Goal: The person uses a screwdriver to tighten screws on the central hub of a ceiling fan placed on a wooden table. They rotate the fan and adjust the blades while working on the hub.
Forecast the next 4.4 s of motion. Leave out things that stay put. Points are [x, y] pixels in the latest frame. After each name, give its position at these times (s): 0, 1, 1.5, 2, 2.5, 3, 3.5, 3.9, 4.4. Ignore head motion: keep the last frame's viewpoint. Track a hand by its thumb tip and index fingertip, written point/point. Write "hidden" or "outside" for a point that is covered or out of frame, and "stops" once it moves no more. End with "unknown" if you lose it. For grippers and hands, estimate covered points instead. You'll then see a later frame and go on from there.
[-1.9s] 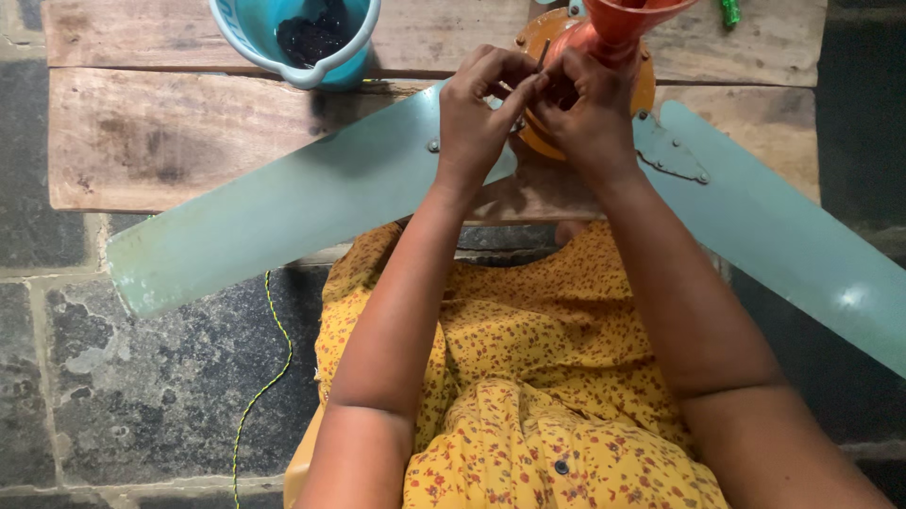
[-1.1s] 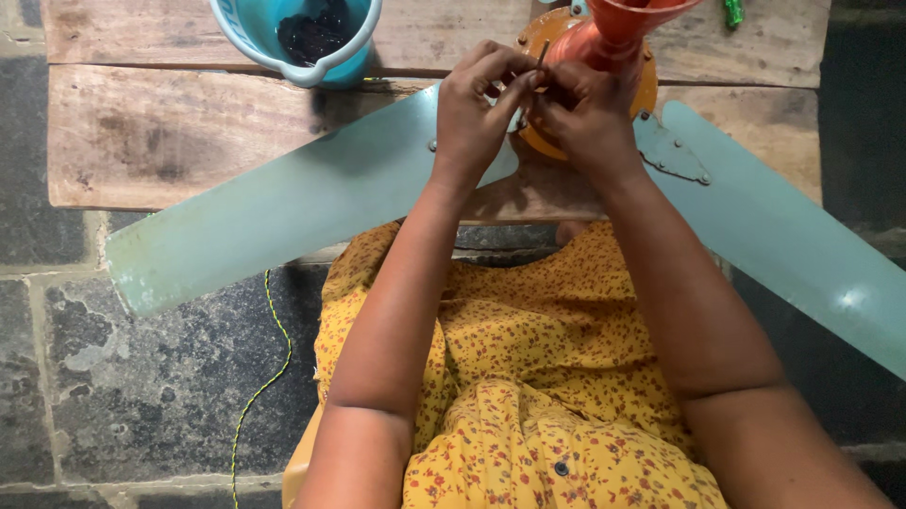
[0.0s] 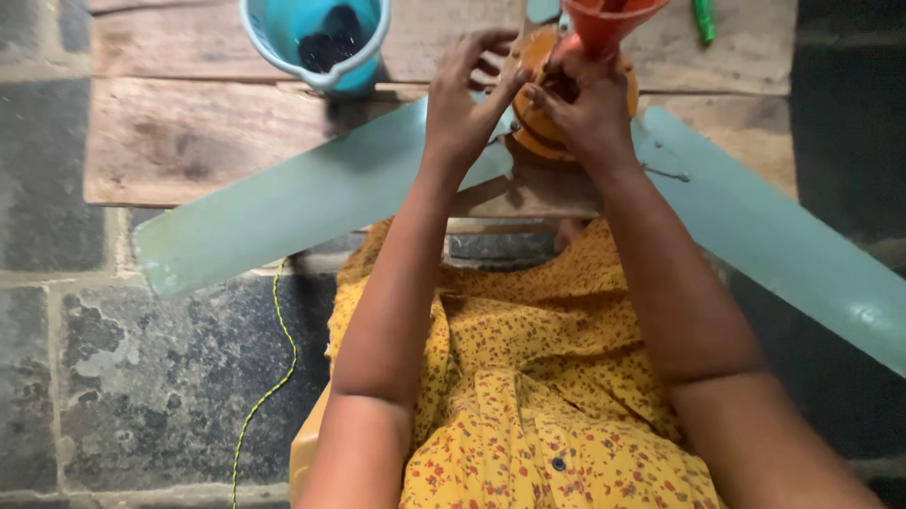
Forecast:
yellow-handled screwdriver: [544, 73] outside [759, 32] [562, 110] [559, 110] [549, 113] [554, 103] stops
left hand: [526, 72]/[510, 33] [482, 68]/[472, 35] [505, 90]/[497, 71] [520, 88]/[516, 75] [537, 100]/[536, 84] [552, 110]/[559, 82] [559, 96]/[559, 76] [561, 94]/[561, 80] [567, 106]/[570, 87]
right hand: [528, 88]/[548, 77] [899, 106]/outside [731, 60]/[723, 62] [556, 120]/[557, 96] [557, 118]/[554, 98] [546, 115]/[550, 98] [552, 108]/[553, 96] [547, 109]/[556, 96] [544, 112]/[548, 93]

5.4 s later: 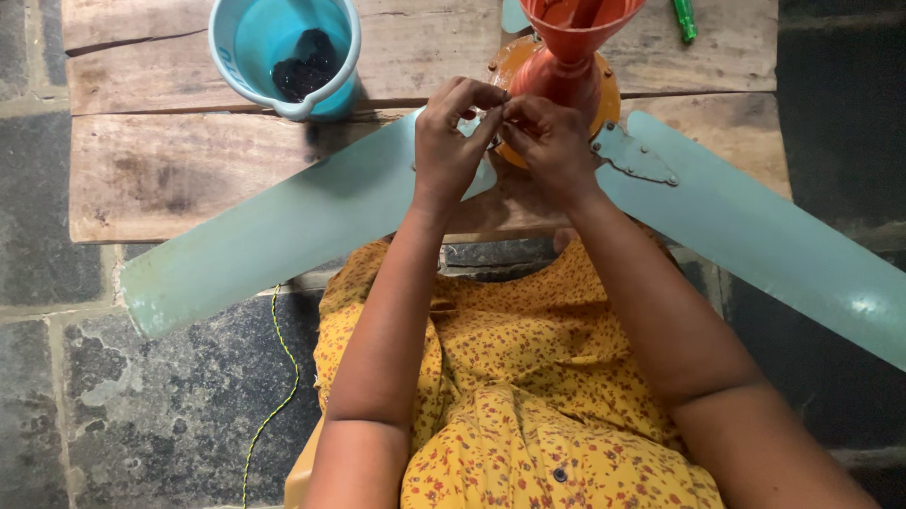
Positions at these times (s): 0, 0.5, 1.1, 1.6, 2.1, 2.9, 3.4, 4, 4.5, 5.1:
yellow-handled screwdriver: [503, 122] [504, 122] [509, 116] [509, 113] [512, 105] [503, 78] [496, 84] [584, 102] [657, 72] [657, 74]
left hand: [501, 109]/[499, 98] [503, 111]/[501, 102] [513, 111]/[505, 105] [513, 110]/[503, 107] [492, 96]/[482, 80] [424, 137]/[415, 117] [423, 136]/[414, 117] [476, 124]/[457, 84] [516, 166]/[507, 97] [517, 166]/[508, 96]
right hand: [498, 124]/[499, 116] [500, 122]/[508, 115] [503, 119]/[505, 113] [501, 121]/[505, 114] [504, 107]/[509, 108] [492, 87]/[494, 75] [481, 91]/[506, 86] [583, 108]/[581, 102] [646, 75]/[652, 69] [643, 77]/[651, 72]

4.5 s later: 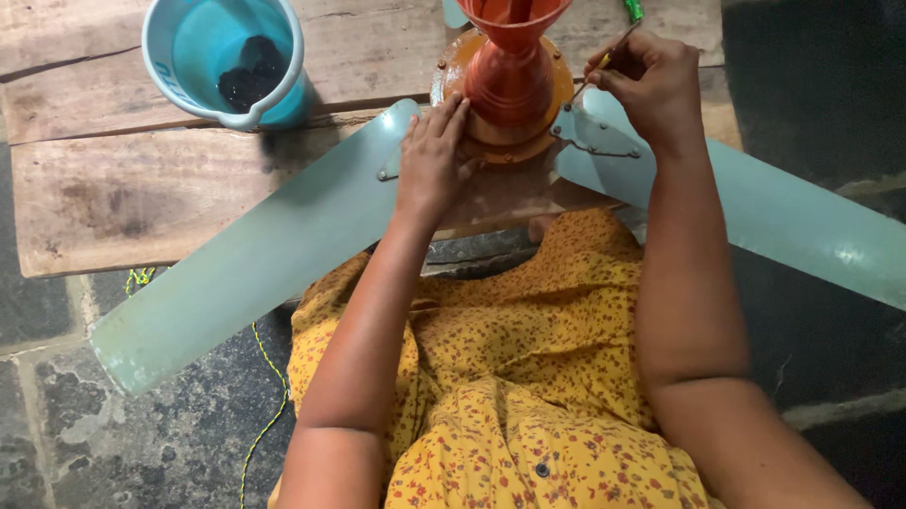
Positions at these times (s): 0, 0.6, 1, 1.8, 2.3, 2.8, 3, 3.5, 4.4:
yellow-handled screwdriver: [604, 62] [604, 64] [589, 81] [597, 66] [612, 42] [554, 48] [561, 56] [595, 84] [645, 90]
ceiling fan with pale blue blades: [504, 102] [504, 102] [504, 102] [506, 100] [504, 108] [505, 117] [499, 128] [500, 126] [563, 161]
orange-red fan canopy cone: [508, 79] [508, 79] [508, 79] [508, 79] [508, 79] [506, 93] [499, 107] [499, 105] [554, 127]
left hand: [479, 165]/[463, 98] [480, 165]/[464, 97] [479, 164]/[464, 97] [479, 163]/[466, 96] [496, 142]/[461, 73] [503, 129]/[472, 55] [503, 111]/[468, 46] [502, 94]/[473, 38] [385, 318]/[332, 264]
right hand: [594, 65]/[599, 59] [591, 67]/[598, 62] [582, 79]/[585, 75] [581, 68]/[599, 69] [603, 38]/[599, 33] [548, 54]/[539, 44] [557, 68]/[553, 38] [603, 92]/[592, 88] [727, 260]/[730, 239]

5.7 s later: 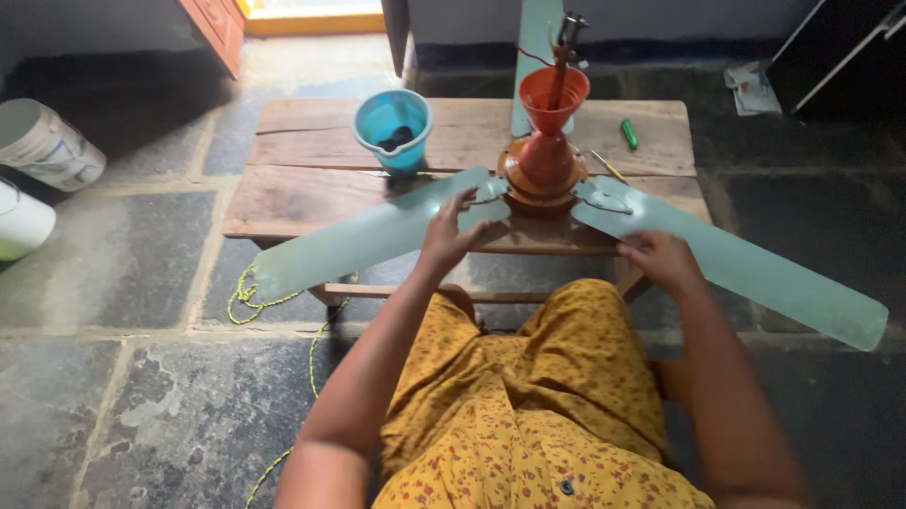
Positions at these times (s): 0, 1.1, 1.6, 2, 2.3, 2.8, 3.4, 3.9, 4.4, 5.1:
yellow-handled screwdriver: [610, 167] [604, 176] [603, 123] [598, 134] [597, 128] [592, 122] [591, 143] [606, 173] hidden hidden
left hand: [489, 222]/[473, 186] [530, 222]/[501, 168] [536, 221]/[508, 167] stops
right hand: [622, 249]/[626, 236] [607, 184]/[613, 182] [607, 133]/[607, 133] [599, 146]/[601, 147] [597, 143]/[599, 143] [593, 139]/[598, 141] [594, 165]/[599, 162] [613, 189]/[612, 181] [607, 178]/[615, 179] [549, 192]/[558, 153]

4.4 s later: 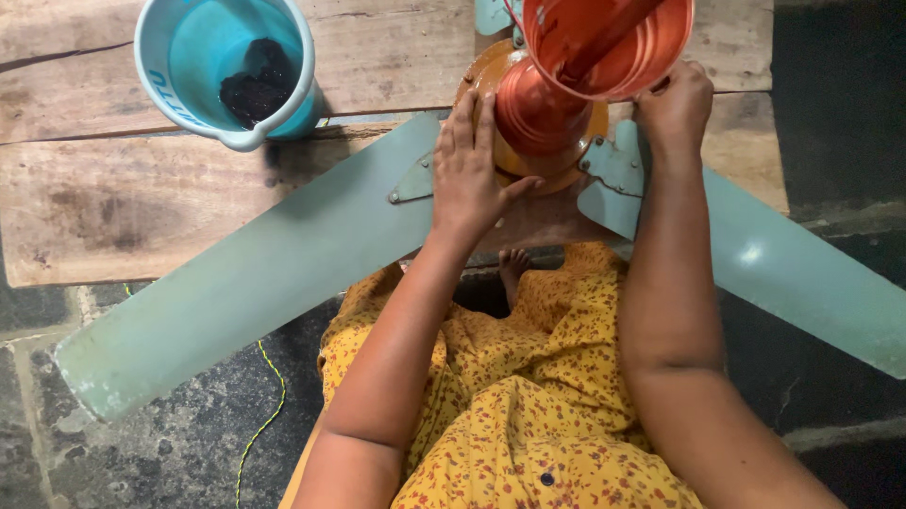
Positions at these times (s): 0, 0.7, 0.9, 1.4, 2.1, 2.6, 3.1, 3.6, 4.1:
orange-red fan canopy cone: [542, 107] [545, 109] [542, 109] [547, 55] [528, 62] [524, 76] [524, 69] [532, 75] [547, 89]
left hand: [537, 183]/[483, 92] [537, 178]/[487, 86] [531, 160]/[484, 82] [529, 123]/[497, 71] [510, 102]/[493, 71] [470, 85]/[487, 67] [462, 89]/[488, 87] [433, 56]/[478, 35] [568, 135]/[501, 34]
right hand: [636, 70]/[649, 72] [554, 152]/[569, 61] [544, 150]/[558, 64] [539, 94]/outside [563, 110]/[562, 93] [582, 133]/[609, 118] [588, 81]/[597, 66] [574, 72]/[579, 65] [638, 38]/[663, 2]

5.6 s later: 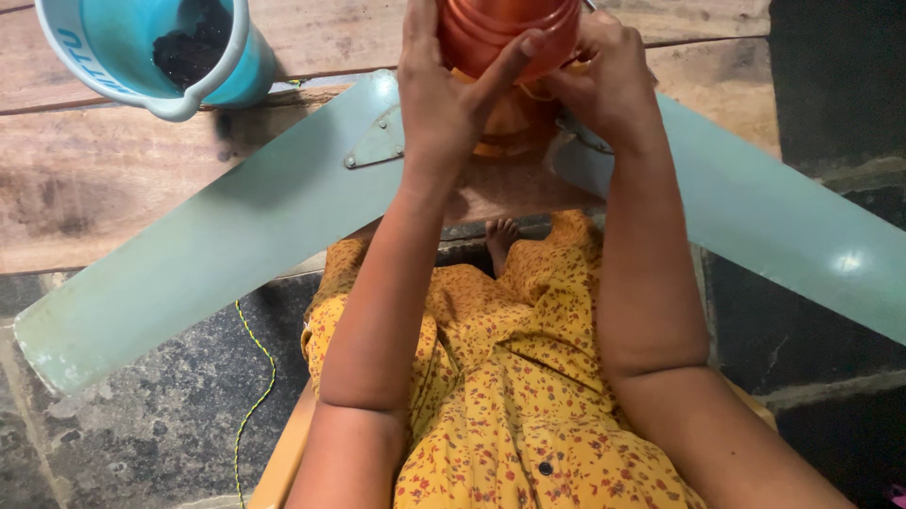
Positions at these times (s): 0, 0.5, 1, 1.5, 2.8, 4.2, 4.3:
yellow-handled screwdriver: [609, 23] [609, 23] [609, 23] [609, 23] [609, 23] [693, 15] [675, 37]
left hand: [536, 48]/outside [515, 42]/outside [489, 30]/[473, 8] [487, 29]/outside [497, 76]/[457, 9] [506, 83]/outside [493, 90]/outside
right hand: [532, 62]/[537, 44] [521, 77]/[522, 56] [521, 88]/[523, 58] [518, 76]/[518, 39] [516, 58]/[531, 50] outside/[692, 2] outside

